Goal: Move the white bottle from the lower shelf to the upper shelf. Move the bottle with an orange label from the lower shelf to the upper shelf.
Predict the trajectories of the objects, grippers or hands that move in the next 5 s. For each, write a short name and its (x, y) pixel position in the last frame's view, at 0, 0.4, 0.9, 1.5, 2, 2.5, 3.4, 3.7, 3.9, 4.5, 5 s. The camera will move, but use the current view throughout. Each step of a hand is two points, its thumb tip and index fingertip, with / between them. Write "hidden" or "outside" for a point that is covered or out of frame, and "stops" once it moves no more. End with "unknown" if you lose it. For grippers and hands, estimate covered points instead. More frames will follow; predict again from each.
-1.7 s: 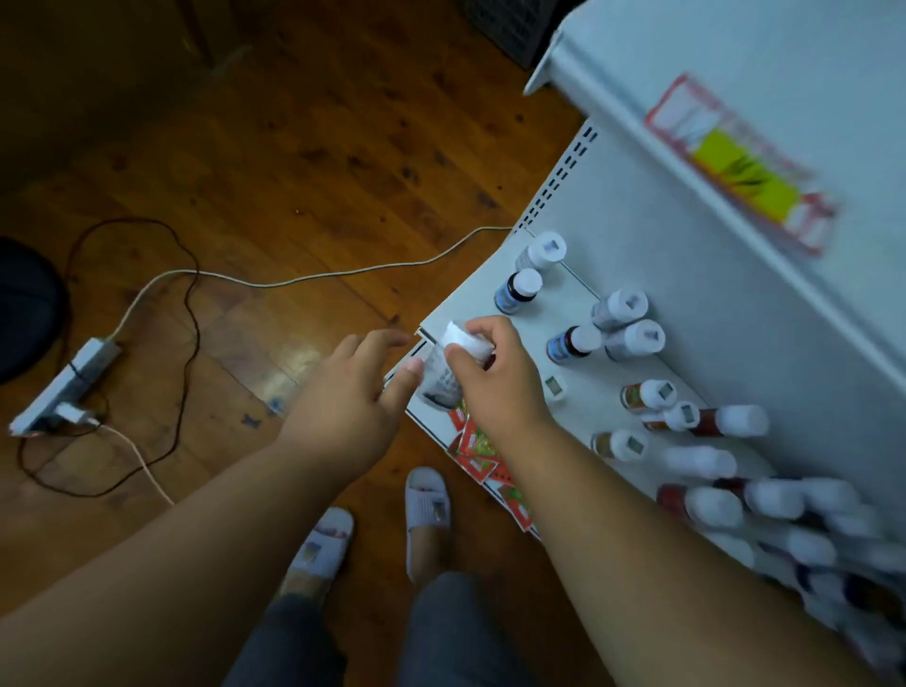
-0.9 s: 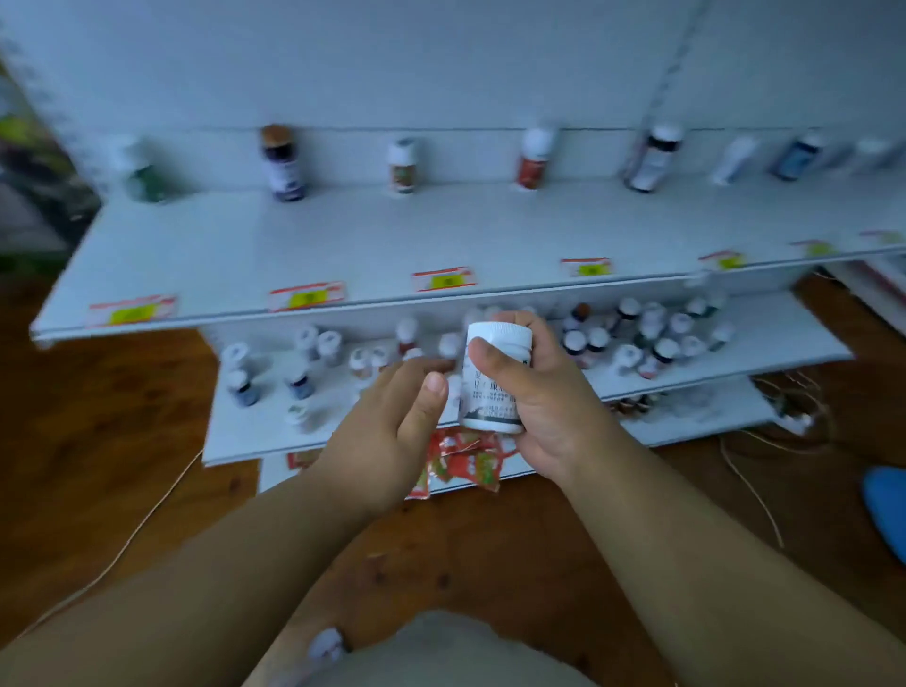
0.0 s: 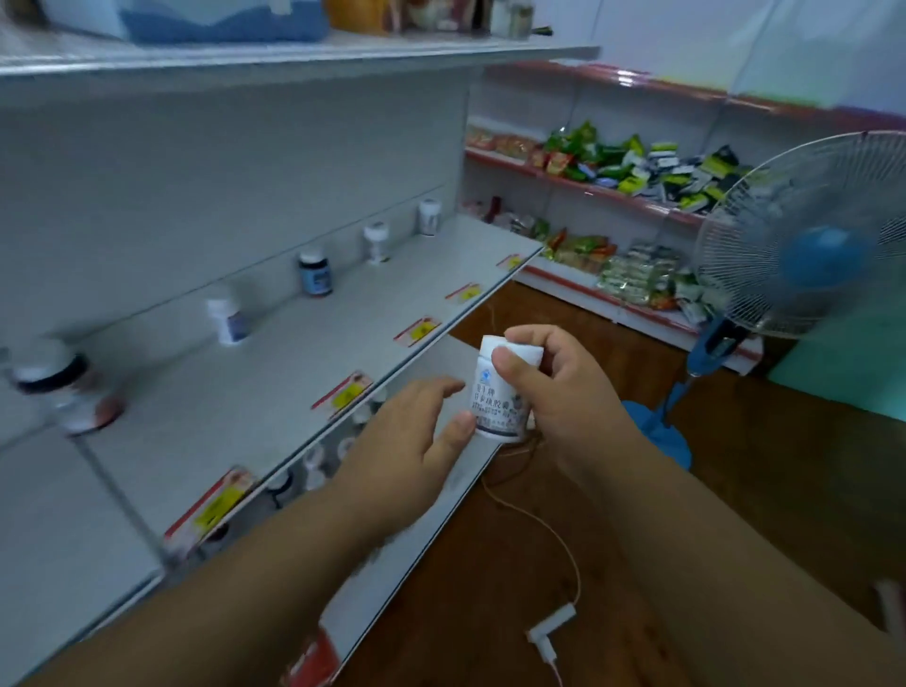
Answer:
white bottle: (504, 388) (552, 271) (496, 216) (463, 201) (445, 206) hidden hidden hidden hidden hidden hidden
left hand: (474, 405)/(467, 374) (544, 285)/(524, 275) (487, 242)/(460, 239) (465, 215)/(445, 202) (451, 219)/(430, 194) (461, 229)/(440, 205) (498, 471)/(462, 485) (445, 597)/(395, 637) outside unknown
right hand: (497, 351)/(505, 338) (545, 252)/(550, 240) (489, 207)/(489, 196) (461, 204)/(457, 189) (449, 206)/(442, 194) (456, 212)/(447, 192) (475, 416)/(439, 409) (402, 573)/(360, 582) outside unknown

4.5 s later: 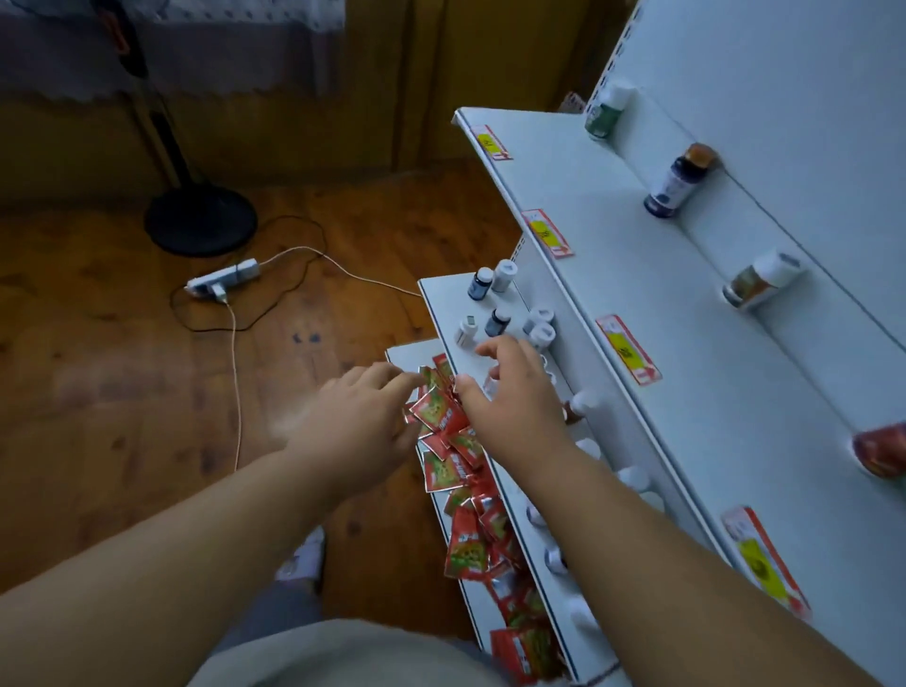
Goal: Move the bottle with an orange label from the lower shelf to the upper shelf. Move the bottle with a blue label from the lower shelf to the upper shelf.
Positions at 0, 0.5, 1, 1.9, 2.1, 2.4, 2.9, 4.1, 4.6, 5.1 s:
white bottle with orange label: (466, 331) (466, 331) (455, 330) (444, 147) (516, 138) (650, 210) (768, 308) (787, 306) stops
left hand: (423, 418)/(425, 376) (430, 327)/(430, 307) (432, 319)/(431, 312) (405, 91)/(436, 142) (473, 81)/(504, 140) (611, 175)/(621, 219) (719, 291)/(750, 255) (661, 256)/(720, 223) (443, 167)/(476, 149) (424, 243)/(446, 224)
right hand: (460, 370)/(474, 347) (447, 328)/(470, 306) (451, 325)/(465, 313) (461, 113)/(466, 104) (541, 91)/(551, 94) (676, 172)/(697, 174) (773, 289)/(807, 283) (725, 257)/(774, 255) (505, 111)/(524, 115) (441, 220)/(456, 218)

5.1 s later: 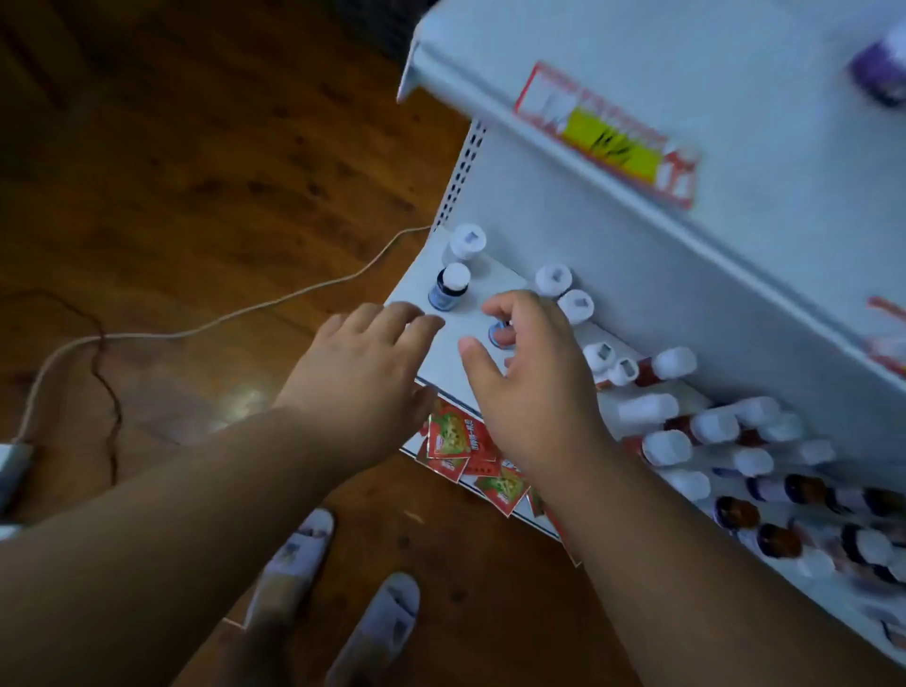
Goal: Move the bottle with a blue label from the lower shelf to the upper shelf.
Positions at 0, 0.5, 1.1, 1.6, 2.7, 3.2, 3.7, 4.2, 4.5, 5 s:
dark bottle with blue label: (449, 286) (446, 285) (435, 328) outside outside outside outside outside outside outside
left hand: (444, 384)/(445, 308) (428, 338)/(422, 289) (392, 309)/(397, 293) unknown
right hand: (463, 333)/(479, 300) (436, 295)/(458, 257) (432, 316)/(450, 284) unknown

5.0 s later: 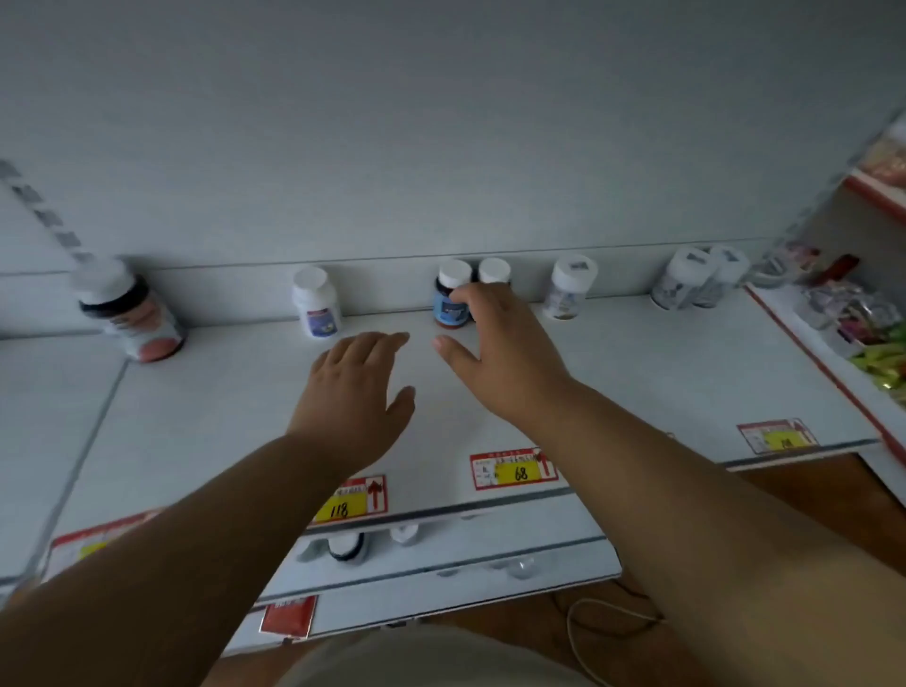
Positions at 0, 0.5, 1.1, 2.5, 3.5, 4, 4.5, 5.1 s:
dark bottle with blue label: outside outside outside outside hidden hidden outside (433, 470)
left hand: (409, 388)/(400, 335) (113, 667)/(115, 602) outside outside unknown
right hand: (438, 336)/(456, 296) (40, 614)/(50, 549) outside outside unknown

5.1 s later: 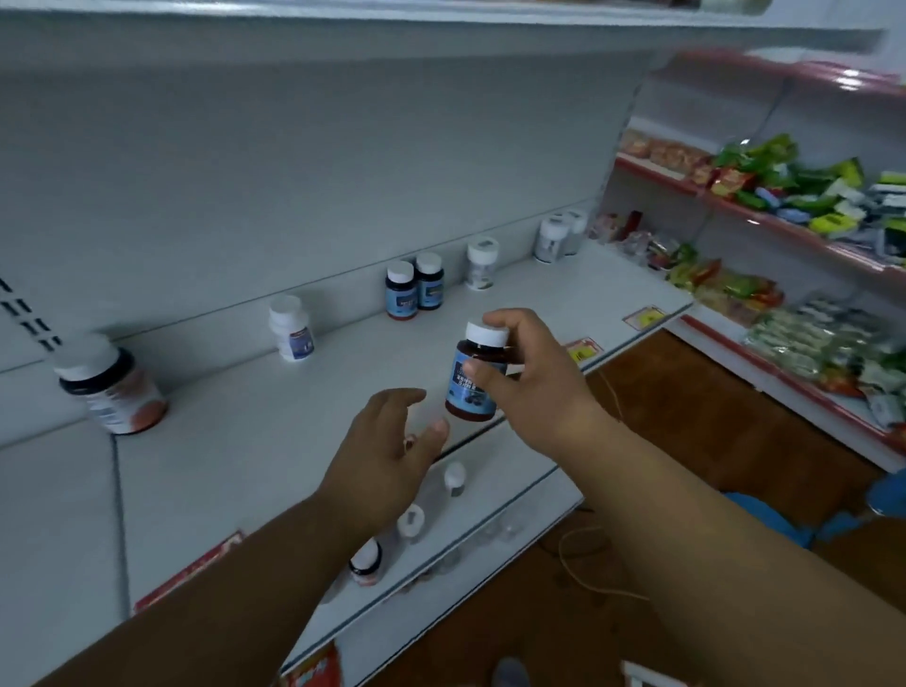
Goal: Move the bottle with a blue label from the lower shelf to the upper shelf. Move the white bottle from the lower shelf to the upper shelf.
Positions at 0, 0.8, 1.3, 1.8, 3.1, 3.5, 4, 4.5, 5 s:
dark bottle with blue label: (478, 373) (416, 310) stops
left hand: (447, 414)/(431, 387) (431, 340)/(389, 312) (431, 340)/(390, 316) (406, 402)/(354, 378) unknown
right hand: (468, 361)/(484, 324) (426, 316)/(421, 289) (427, 312)/(426, 283) (388, 349)/(363, 308) unknown

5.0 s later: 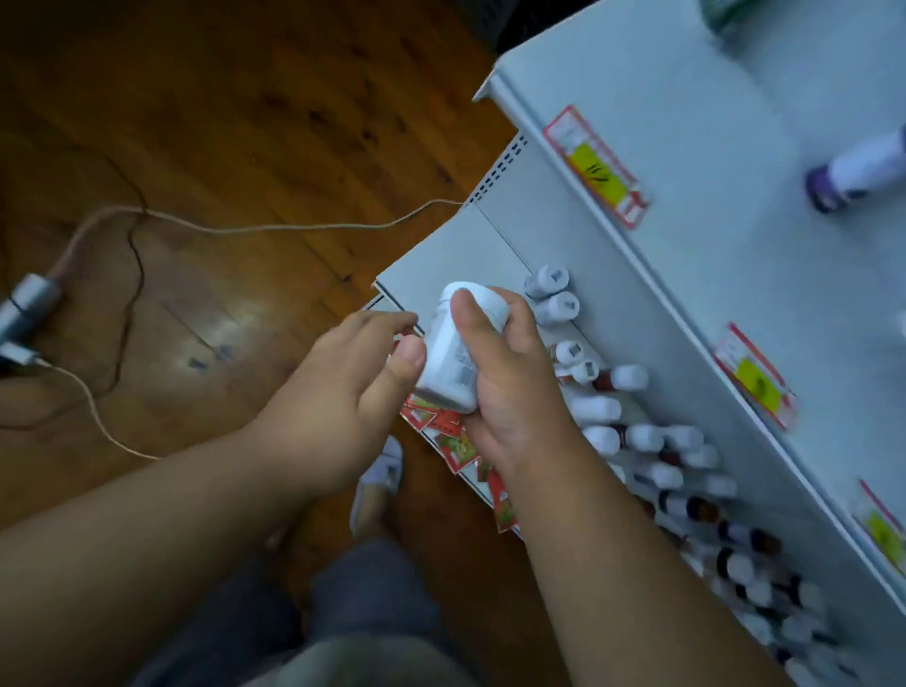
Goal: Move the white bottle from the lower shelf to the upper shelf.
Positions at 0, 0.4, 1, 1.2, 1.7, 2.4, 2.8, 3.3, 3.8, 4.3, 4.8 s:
white bottle: (460, 347) (859, 605) outside outside outside outside outside outside outside outside outside
left hand: (416, 334)/(423, 319) outside/(840, 543) outside outside outside outside outside outside outside outside outside
right hand: (448, 296)/(461, 292) outside/(889, 497) outside outside outside outside outside outside outside outside outside

